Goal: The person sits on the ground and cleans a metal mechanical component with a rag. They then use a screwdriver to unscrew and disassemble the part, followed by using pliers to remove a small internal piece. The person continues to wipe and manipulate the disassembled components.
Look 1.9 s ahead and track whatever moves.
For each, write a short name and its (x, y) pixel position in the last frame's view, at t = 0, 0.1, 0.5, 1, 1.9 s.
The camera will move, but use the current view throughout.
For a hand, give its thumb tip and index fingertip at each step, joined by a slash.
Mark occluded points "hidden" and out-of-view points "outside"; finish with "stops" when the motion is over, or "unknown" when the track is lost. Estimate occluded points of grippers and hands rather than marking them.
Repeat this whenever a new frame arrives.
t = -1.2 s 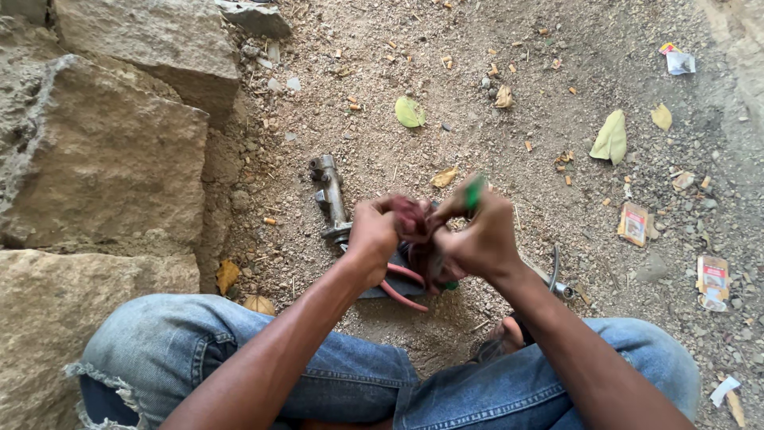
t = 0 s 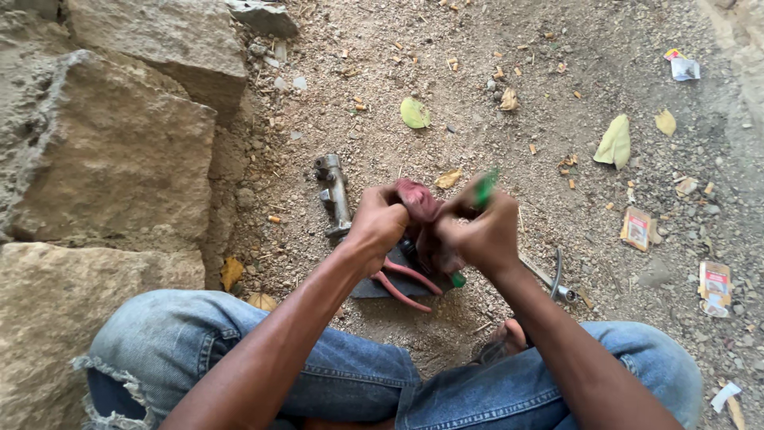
maroon rag: (426, 225) (438, 226) (527, 239) (507, 276) (535, 260)
small green screwdriver: (482, 191) (493, 179) (575, 161) (474, 237) (468, 260)
left hand: (416, 212)/(428, 197) (430, 214)/(439, 200) (376, 178)/(391, 167) (385, 186)/(402, 184) (382, 189)/(405, 191)
right hand: (447, 217)/(452, 215) (456, 201)/(450, 199) (551, 188)/(553, 187) (482, 264)/(487, 258) (439, 210)/(439, 198)

